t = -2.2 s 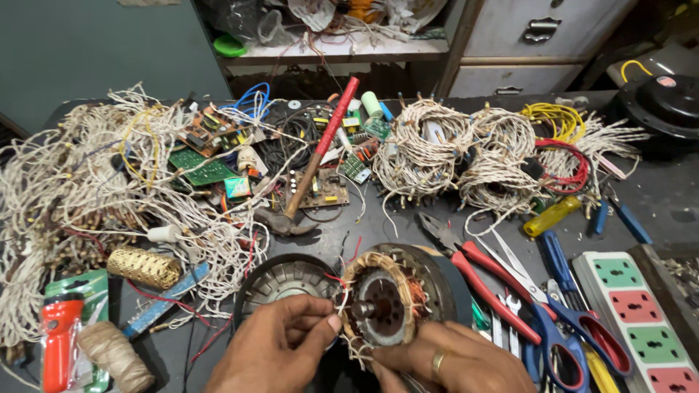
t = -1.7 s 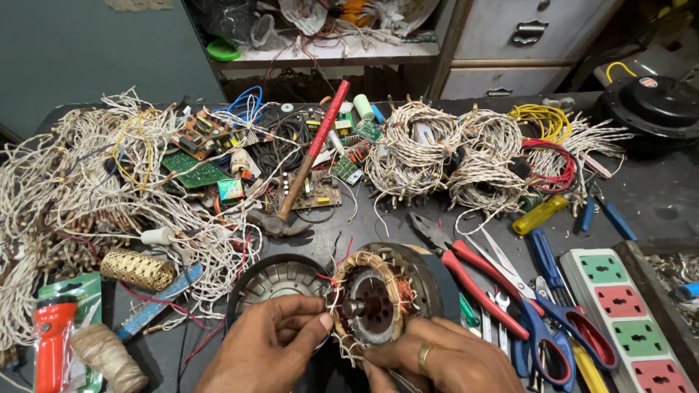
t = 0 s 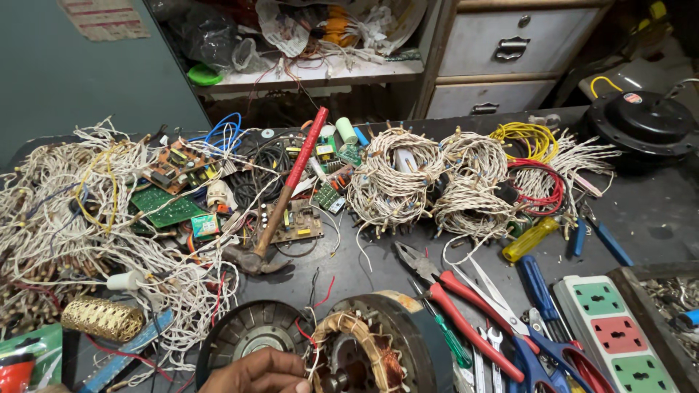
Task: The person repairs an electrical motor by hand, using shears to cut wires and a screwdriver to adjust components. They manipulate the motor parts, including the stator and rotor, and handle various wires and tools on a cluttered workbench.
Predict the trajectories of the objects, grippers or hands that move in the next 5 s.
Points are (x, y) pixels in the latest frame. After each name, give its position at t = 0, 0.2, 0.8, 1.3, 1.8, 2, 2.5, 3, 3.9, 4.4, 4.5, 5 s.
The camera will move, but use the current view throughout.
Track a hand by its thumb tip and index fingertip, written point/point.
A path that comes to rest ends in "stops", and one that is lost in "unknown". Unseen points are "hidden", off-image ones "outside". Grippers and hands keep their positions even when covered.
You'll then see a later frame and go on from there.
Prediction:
motor body with copper-wound stator and rotor: (378, 349) (381, 349) (381, 346) (388, 341) (394, 344) (394, 344) (394, 344) (395, 340) (366, 349) (356, 360) (353, 359) (346, 359)
round ribbed motor end cover: (255, 343) (255, 343) (255, 343) (255, 343) (255, 343) (259, 363) (242, 371) (227, 365) (228, 372) stops
left hand: (304, 379)/(301, 369) (301, 386)/(304, 365) (311, 374)/(307, 367) (289, 355)/(290, 354) (209, 374)/(172, 338) (203, 387)/(189, 353) (187, 380)/(166, 358) (163, 381)/(144, 352) (169, 388)/(150, 356) stops

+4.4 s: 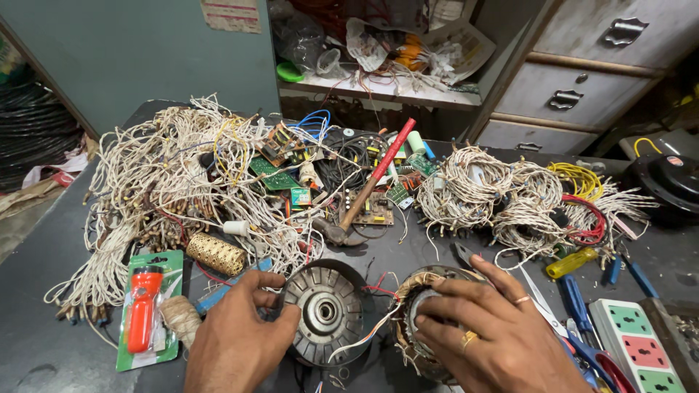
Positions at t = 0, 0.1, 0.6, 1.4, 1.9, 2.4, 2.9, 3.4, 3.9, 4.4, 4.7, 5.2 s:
motor body with copper-wound stator and rotor: (437, 317) (436, 314) (429, 314) (449, 315) (453, 316) (456, 317) (451, 316) (447, 314) (449, 318) (457, 307) (452, 306) (465, 304)
round ribbed motor end cover: (325, 311) (325, 311) (327, 312) (327, 312) (318, 320) (328, 327) (332, 334) (339, 337) (336, 334) (323, 315) (308, 299) (292, 281)
left hand: (297, 306)/(273, 284) (297, 307)/(273, 285) (298, 307)/(275, 285) (298, 309)/(275, 286) (288, 308)/(265, 290) (305, 324)/(282, 301) (314, 329)/(281, 299) (304, 324)/(288, 307) (314, 315)/(286, 301) (314, 297)/(283, 278) (295, 285)/(267, 265) (266, 277)/(239, 263)
right hand: (433, 349)/(422, 326) (431, 352)/(418, 329) (422, 331)/(402, 286) (458, 341)/(500, 284) (476, 340)/(492, 273) (480, 339)/(495, 272) (477, 340)/(487, 270) (469, 339)/(483, 271) (491, 331)/(531, 264) (371, 318)/(375, 312) (347, 325)/(346, 309) (346, 337)/(354, 297)

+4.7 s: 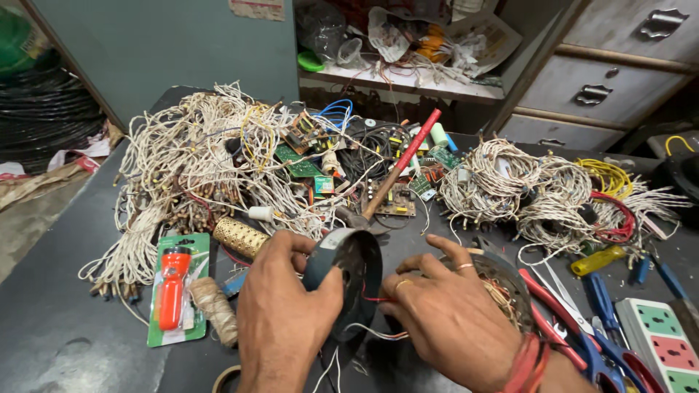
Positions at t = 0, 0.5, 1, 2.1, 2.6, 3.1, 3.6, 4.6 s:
motor body with copper-wound stator and rotor: (489, 297) (502, 296) (503, 298) (479, 308) (483, 310) (494, 297) (548, 297) (544, 293)
round ribbed motor end cover: (345, 284) (329, 265) (323, 284) (292, 291) stops
left hand: (333, 270)/(305, 249) (304, 261)/(278, 246) (299, 266)/(279, 258) (260, 279)/(240, 260) (445, 303)/(403, 266) (455, 268)/(439, 258) (528, 337)/(488, 258) (556, 345)/(490, 265)
right hand: (384, 311)/(382, 295) (383, 322)/(389, 285) (394, 270)/(411, 267) (502, 336)/(525, 274) (505, 333)/(531, 270) (519, 313)/(531, 275) (619, 326)/(569, 306) (619, 316)/(571, 293)

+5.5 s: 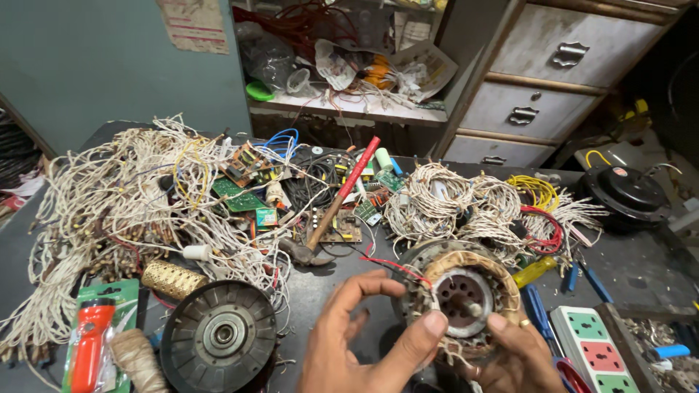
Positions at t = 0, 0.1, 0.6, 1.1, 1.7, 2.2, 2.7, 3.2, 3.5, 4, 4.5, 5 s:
motor body with copper-wound stator and rotor: (459, 297) (459, 297) (469, 295) (486, 297) (514, 304) (492, 295) (457, 302) (463, 303) (463, 304) (451, 308) (450, 312) (444, 318)
left hand: (428, 327)/(393, 296) (429, 327)/(396, 293) (401, 311)/(393, 283) (481, 351)/(447, 302) (479, 360)/(449, 323) (458, 361)/(438, 334) (435, 339)/(400, 309) (411, 323)/(409, 294) (412, 326)/(402, 306) (394, 326)/(388, 326) (405, 319)/(388, 294) (387, 318)/(385, 299)
right hand: (497, 324)/(473, 290) (491, 323)/(490, 277) (484, 326)/(538, 279) (527, 334)/(503, 300) (570, 315)/(517, 289) (545, 314)/(507, 304) (490, 333)/(488, 291) (487, 331)/(506, 288) (486, 331)/(510, 292) (468, 332)/(504, 301) (462, 343)/(504, 308) (454, 346)/(503, 305)

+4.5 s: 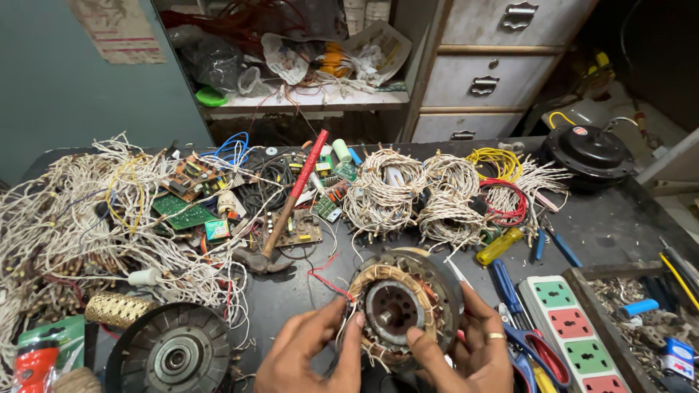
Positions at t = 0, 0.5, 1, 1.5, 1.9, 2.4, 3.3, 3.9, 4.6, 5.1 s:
motor body with copper-wound stator and rotor: (404, 306) (398, 313) (398, 313) (395, 314) (397, 316) (394, 315) (386, 322) (384, 326) (400, 325) (400, 320)
left hand: (355, 322)/(335, 298) (338, 322)/(333, 303) (338, 318)/(329, 308) (338, 325)/(333, 319) (344, 337)/(336, 324) (346, 342)/(338, 322) (335, 353)/(335, 344) (328, 354)/(329, 340) (342, 342)/(339, 335) (344, 337)/(344, 335)
right hand: (420, 335)/(463, 292) (411, 340)/(460, 290) (408, 340)/(459, 290) (404, 340)/(458, 294) (401, 342)/(454, 293) (395, 340)/(449, 290) (385, 366)/(440, 303) (378, 368)/(442, 306) (387, 356)/(456, 312) (398, 354)/(456, 305)

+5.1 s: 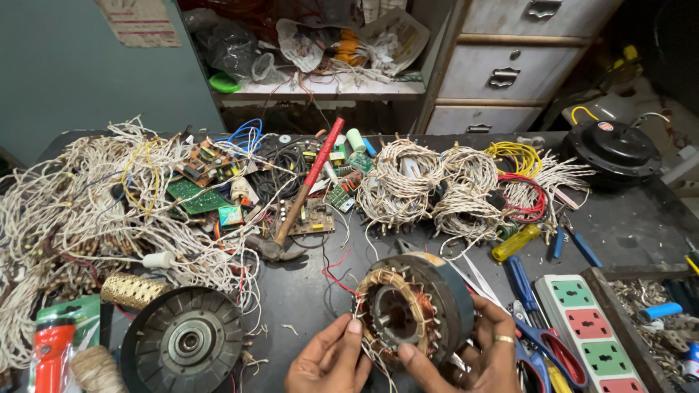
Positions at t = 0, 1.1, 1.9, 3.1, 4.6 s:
motor body with copper-wound stator and rotor: (413, 310) (402, 289) (413, 280) (433, 298) (385, 294)
left hand: (355, 325)/(355, 322) (361, 308)/(350, 304) (438, 332)/(442, 336) (466, 346)/(456, 367) (412, 347)/(420, 329)
right hand: (411, 344)/(471, 297) (446, 288)/(430, 271) (473, 323)/(475, 301) (488, 331)/(490, 302) (439, 339)/(446, 305)

